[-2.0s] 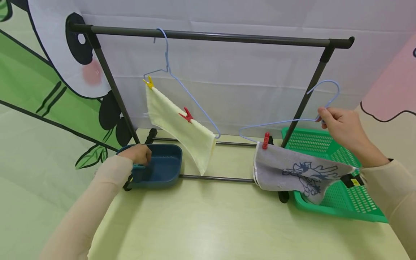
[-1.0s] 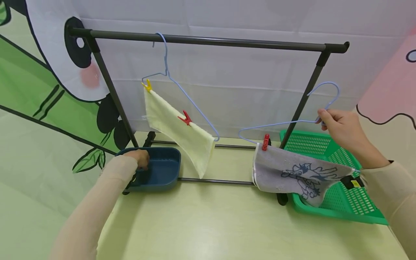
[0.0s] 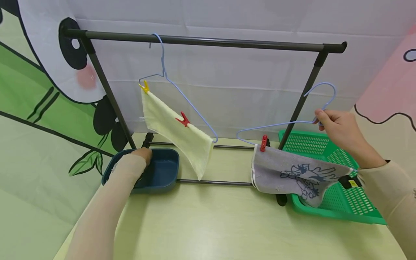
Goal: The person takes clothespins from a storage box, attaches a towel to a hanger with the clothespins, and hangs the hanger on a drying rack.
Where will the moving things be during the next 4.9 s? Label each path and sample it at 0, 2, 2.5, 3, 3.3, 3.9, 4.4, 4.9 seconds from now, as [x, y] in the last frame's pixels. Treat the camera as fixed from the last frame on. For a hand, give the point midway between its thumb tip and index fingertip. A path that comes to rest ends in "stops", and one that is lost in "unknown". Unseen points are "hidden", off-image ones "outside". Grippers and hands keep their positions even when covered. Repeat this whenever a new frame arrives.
light blue wire hanger: [307, 122] [306, 122] [307, 119] [307, 113] [309, 109] [309, 104] [307, 109] [305, 109]
grey towel with dragon print: [297, 173] [296, 174] [296, 173] [295, 168] [294, 166] [292, 163] stops
light blue clothespin: hidden hidden hidden [145, 166] [148, 165] [160, 162] [179, 168] [191, 175]
red clothespin: [263, 144] [262, 143] [263, 140] [261, 135] [261, 132] [260, 127] stops
right hand: [309, 119] [306, 118] [308, 115] [309, 109] [311, 105] [310, 101] [308, 106] [306, 106]

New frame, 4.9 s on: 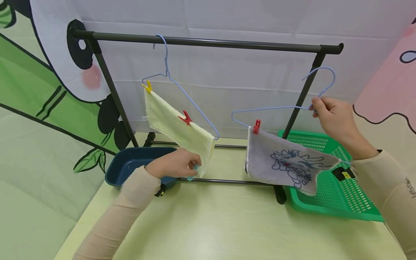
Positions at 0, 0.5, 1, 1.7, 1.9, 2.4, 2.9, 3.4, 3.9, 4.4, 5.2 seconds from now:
light blue wire hanger: [304, 108] [303, 103] [297, 108] [291, 113] [291, 114] [287, 115] [284, 113] [284, 117] stops
grey towel with dragon print: [288, 161] [285, 158] [281, 159] [280, 162] [280, 163] [278, 163] [277, 163] [276, 166] [276, 166] stops
light blue clothespin: [193, 173] [204, 175] [222, 173] [248, 167] [250, 167] [259, 165] [266, 160] [275, 156] [279, 154] [281, 153] [289, 154]
red clothespin: [257, 126] [255, 121] [252, 125] [250, 130] [249, 133] [246, 132] [244, 132] [244, 135] stops
left hand: [194, 170] [205, 173] [222, 172] [246, 169] [249, 167] [255, 163] [262, 157] [270, 153] [273, 149] [275, 149] [283, 151]
right hand: [305, 106] [305, 103] [298, 108] [292, 114] [291, 114] [288, 113] [284, 112] [284, 115] stops

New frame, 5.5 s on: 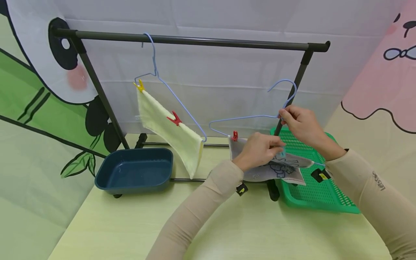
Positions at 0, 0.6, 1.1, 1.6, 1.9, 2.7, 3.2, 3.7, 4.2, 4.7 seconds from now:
light blue clothespin: [282, 152] [288, 153] [291, 153] [292, 153] [292, 153] [294, 152] stops
left hand: [278, 148] [283, 150] [287, 151] [289, 151] [289, 151] [289, 152] [286, 152] [272, 144] [258, 131] [258, 122]

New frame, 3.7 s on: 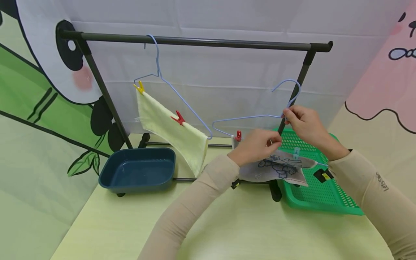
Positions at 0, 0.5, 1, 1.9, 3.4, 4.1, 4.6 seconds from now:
light blue wire hanger: [278, 116] [279, 117] [279, 118] [279, 113] [277, 89] [272, 76] [268, 74]
grey towel with dragon print: [271, 167] [271, 164] [271, 164] [271, 161] [272, 148] [263, 142] [260, 140]
light blue clothespin: [296, 153] [298, 154] [299, 153] [299, 148] [297, 129] [286, 118] [282, 117]
red clothespin: [239, 136] hidden hidden hidden [238, 116] hidden hidden
left hand: [275, 144] [260, 131] [260, 122] [257, 116] [254, 93] [248, 77] [244, 77]
right hand: [278, 114] [279, 116] [280, 117] [278, 110] [283, 92] [275, 81] [271, 79]

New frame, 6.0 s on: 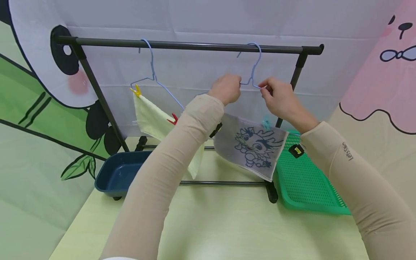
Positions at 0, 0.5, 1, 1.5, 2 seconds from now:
grey towel with dragon print: [250, 147] [243, 145] [243, 141] stops
light blue clothespin: [266, 123] [259, 125] [257, 124] stops
left hand: [231, 88] [230, 85] [232, 86] [226, 89] [202, 103]
right hand: [254, 89] [251, 91] [252, 94] [255, 103] [263, 117]

